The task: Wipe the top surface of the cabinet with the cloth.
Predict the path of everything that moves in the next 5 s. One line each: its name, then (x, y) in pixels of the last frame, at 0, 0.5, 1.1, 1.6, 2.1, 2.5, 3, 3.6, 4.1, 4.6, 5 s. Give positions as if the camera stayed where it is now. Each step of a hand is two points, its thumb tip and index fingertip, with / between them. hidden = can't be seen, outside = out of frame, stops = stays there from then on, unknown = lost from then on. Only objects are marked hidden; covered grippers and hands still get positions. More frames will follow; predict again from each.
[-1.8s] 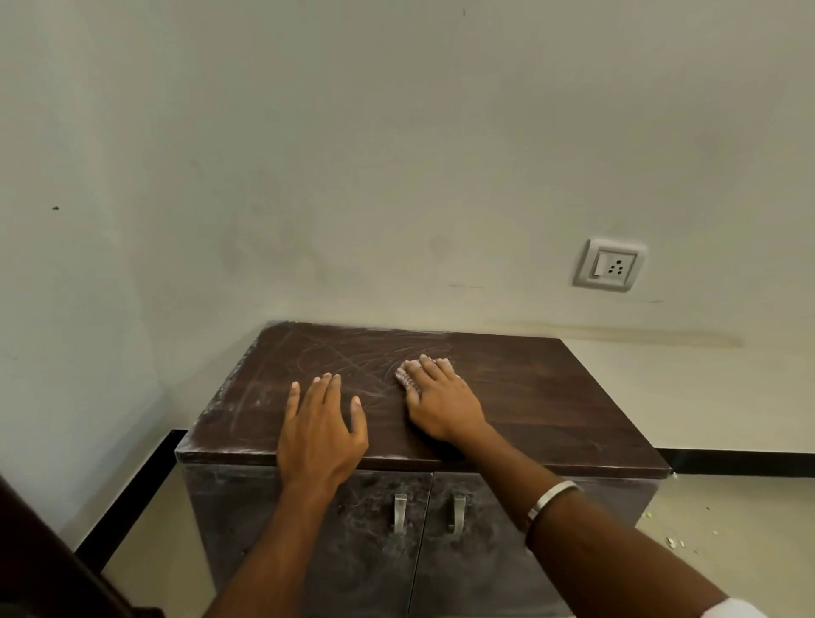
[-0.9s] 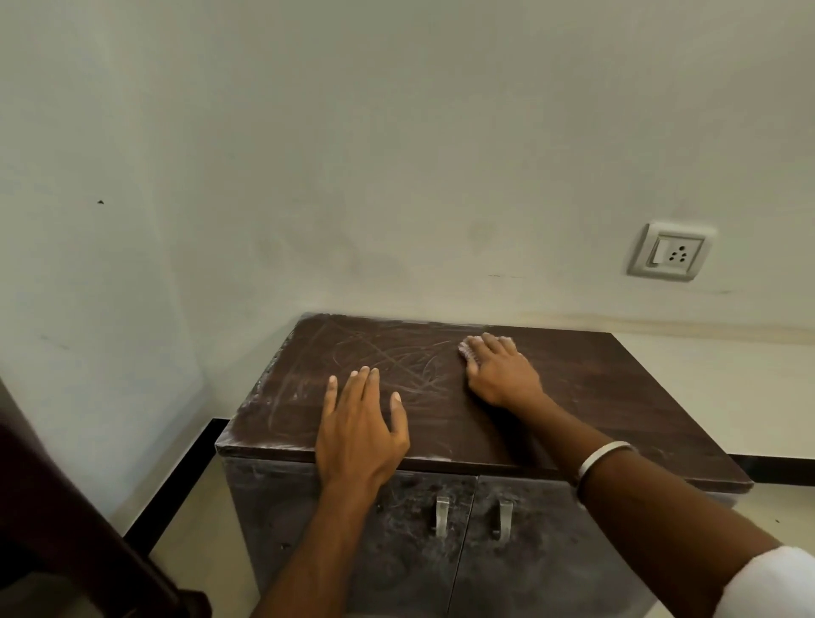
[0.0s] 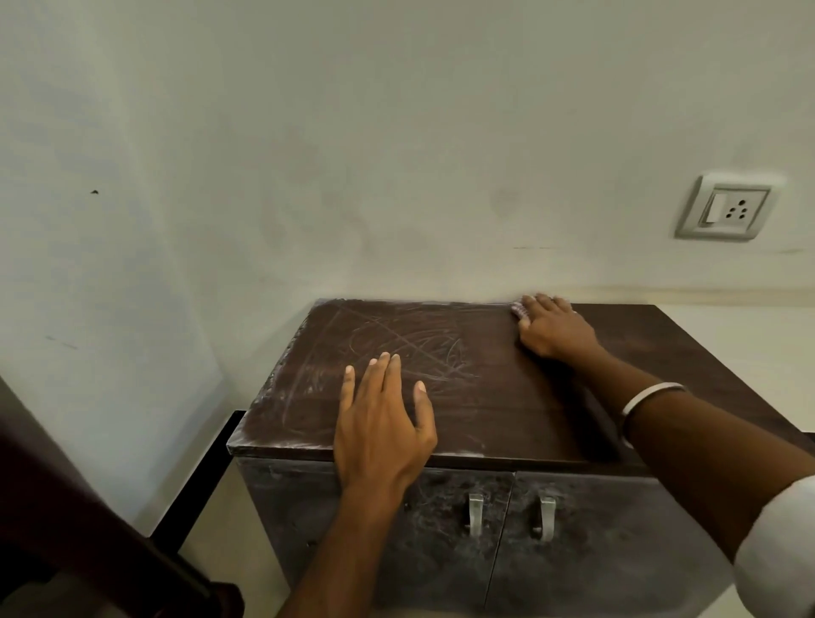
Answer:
checkered cleaning cloth: (534, 308) (482, 303) (484, 299) (478, 300) (436, 315) (506, 321) (458, 341) (516, 348) (513, 369) (473, 387) (553, 391)
left hand: (419, 384)/(394, 348) (421, 384)/(395, 346) (422, 385)/(398, 348) (421, 384)/(397, 348) (420, 384)/(394, 347) (419, 383)/(391, 348) (419, 385)/(391, 350) (418, 383)/(389, 351) (415, 386)/(388, 353) (402, 387)/(375, 355) (380, 385)/(355, 357)
right hand: (520, 313)/(523, 296) (469, 311)/(474, 299) (468, 308)/(473, 298) (464, 305)/(470, 295) (416, 324)/(421, 303) (488, 329)/(490, 310) (435, 356)/(440, 327) (489, 360)/(495, 331) (489, 387)/(492, 350) (444, 408)/(452, 365) (525, 408)/(534, 365)

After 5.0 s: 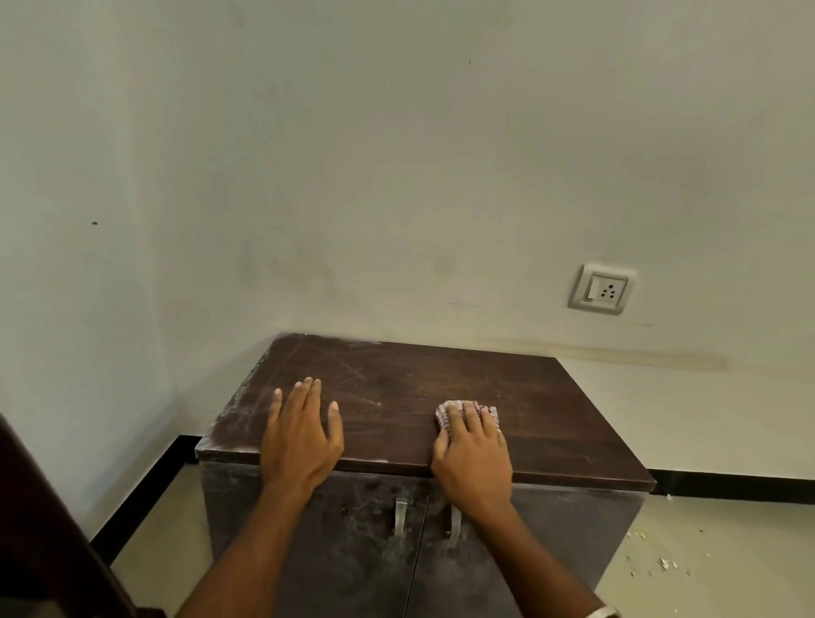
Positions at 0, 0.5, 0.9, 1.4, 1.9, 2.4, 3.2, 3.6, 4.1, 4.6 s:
checkered cleaning cloth: (466, 415) (389, 421) (403, 420) (394, 419) (342, 404) (406, 394) (396, 373) (370, 365) (354, 356) (405, 348)
left hand: (333, 405)/(313, 382) (314, 404)/(293, 381) (297, 401)/(278, 379) (297, 402)/(278, 382) (290, 402)/(277, 380) (297, 402)/(279, 382) (297, 401)/(280, 381) (298, 402)/(280, 379) stops
right hand: (444, 427)/(454, 396) (364, 439)/(375, 403) (372, 435)/(389, 401) (367, 436)/(380, 402) (314, 419)/(322, 389) (381, 404)/(391, 379) (371, 383)/(381, 362) (351, 376)/(358, 355) (332, 368)/(341, 348) (387, 354)/(395, 342)

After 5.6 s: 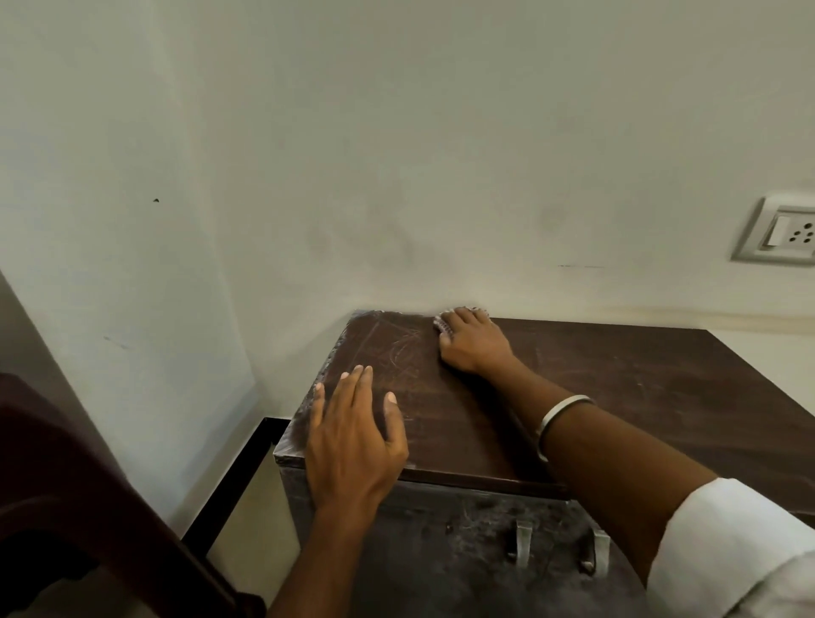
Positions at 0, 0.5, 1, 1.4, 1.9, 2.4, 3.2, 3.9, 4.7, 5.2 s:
checkered cleaning cloth: (456, 320) (569, 333) (689, 352) (558, 358) (538, 377) (781, 424) (599, 418) (630, 405) (514, 371) (562, 345)
left hand: (390, 396)/(368, 368) (389, 400)/(364, 373) (388, 401)/(363, 379) (392, 402)/(364, 380) (385, 400)/(361, 379) (380, 403)/(358, 382) (386, 402)/(359, 379) (384, 402)/(359, 377) (389, 398)/(363, 372) (325, 399)/(306, 374)
right hand: (442, 333)/(443, 314) (558, 342)/(554, 322) (671, 361)/(666, 341) (536, 374)/(536, 344) (522, 398)/(519, 360) (752, 441)/(745, 397) (560, 438)/(564, 396) (603, 426)/(604, 384) (487, 392)/(488, 358) (552, 356)/(546, 333)

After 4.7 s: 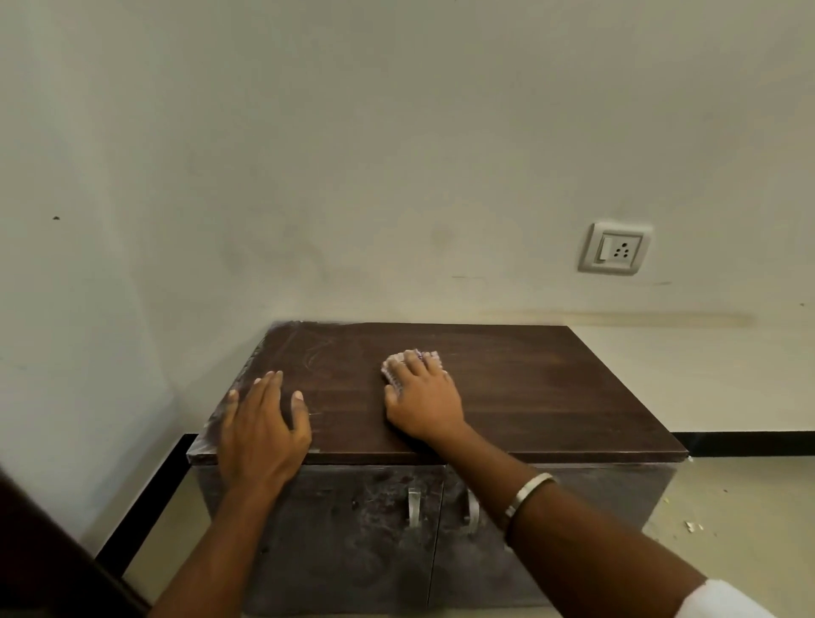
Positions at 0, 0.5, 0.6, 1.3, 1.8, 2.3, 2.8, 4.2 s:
checkered cleaning cloth: (409, 366) (453, 343) (480, 337) (401, 324) (302, 324) (348, 319) (275, 317) (277, 348)
left hand: (297, 395)/(275, 375) (237, 400)/(220, 381) (237, 401)/(220, 380) (238, 399)/(228, 377) (237, 399)/(227, 374) (236, 397)/(225, 371) (237, 397)/(225, 369) (231, 397)/(220, 375)
right hand: (386, 385)/(389, 357) (443, 353)/(441, 333) (469, 346)/(467, 329) (381, 334)/(388, 317) (286, 335)/(293, 320) (323, 330)/(341, 321) (250, 332)/(261, 320) (243, 365)/(258, 343)

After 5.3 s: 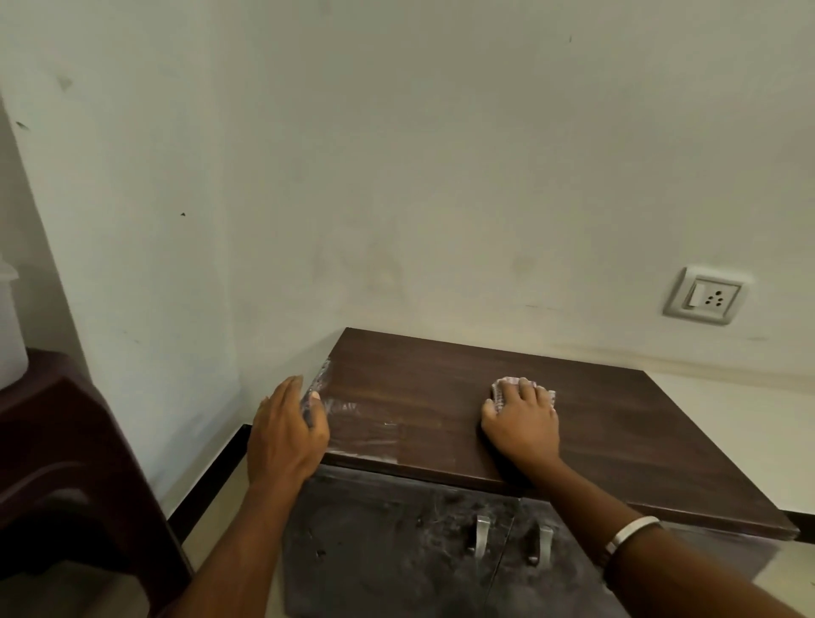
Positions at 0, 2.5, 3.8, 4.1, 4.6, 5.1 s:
checkered cleaning cloth: (521, 392) (297, 419) (337, 417) (520, 416) (677, 438) (535, 399)
left hand: (314, 401)/(299, 380) (285, 448)/(300, 435) (281, 447)/(309, 447) (277, 440)/(304, 438) (286, 418)/(311, 418) (304, 387)/(302, 401)
right hand: (488, 400)/(500, 382) (272, 450)/(275, 405) (312, 443)/(320, 404) (499, 428)/(502, 397) (650, 444)/(657, 418) (508, 409)/(516, 383)

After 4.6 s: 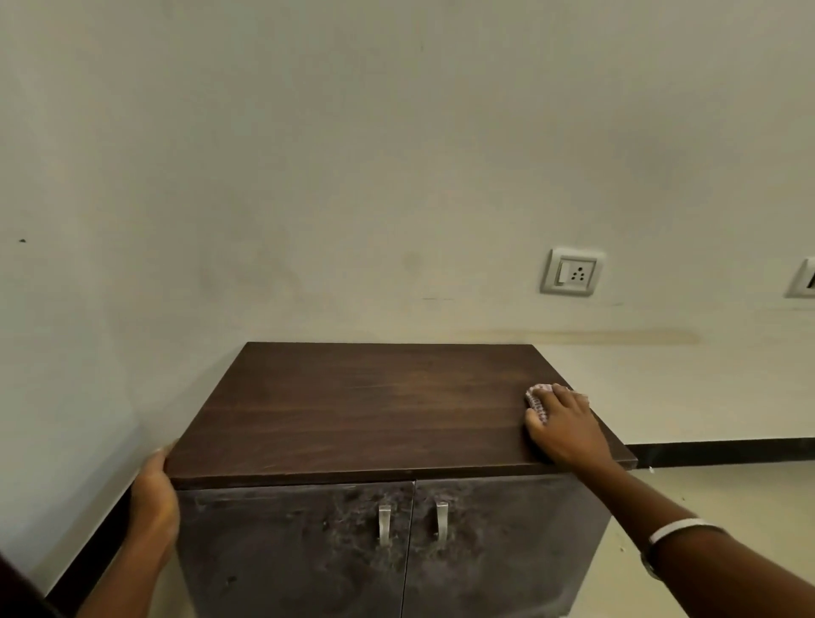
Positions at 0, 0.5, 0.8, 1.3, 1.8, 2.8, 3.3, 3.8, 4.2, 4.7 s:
checkered cleaning cloth: (550, 400) (430, 385) (292, 387) (272, 378) (275, 381) (283, 387) (364, 399) (534, 405) (577, 414) (509, 426)
left hand: (170, 448)/(201, 443) (185, 413)/(191, 426) (161, 417)/(189, 414) (151, 421)/(188, 417) unknown
right hand: (529, 409)/(535, 385) (405, 399)/(414, 374) (264, 406)/(273, 378) (253, 396)/(256, 369) unknown

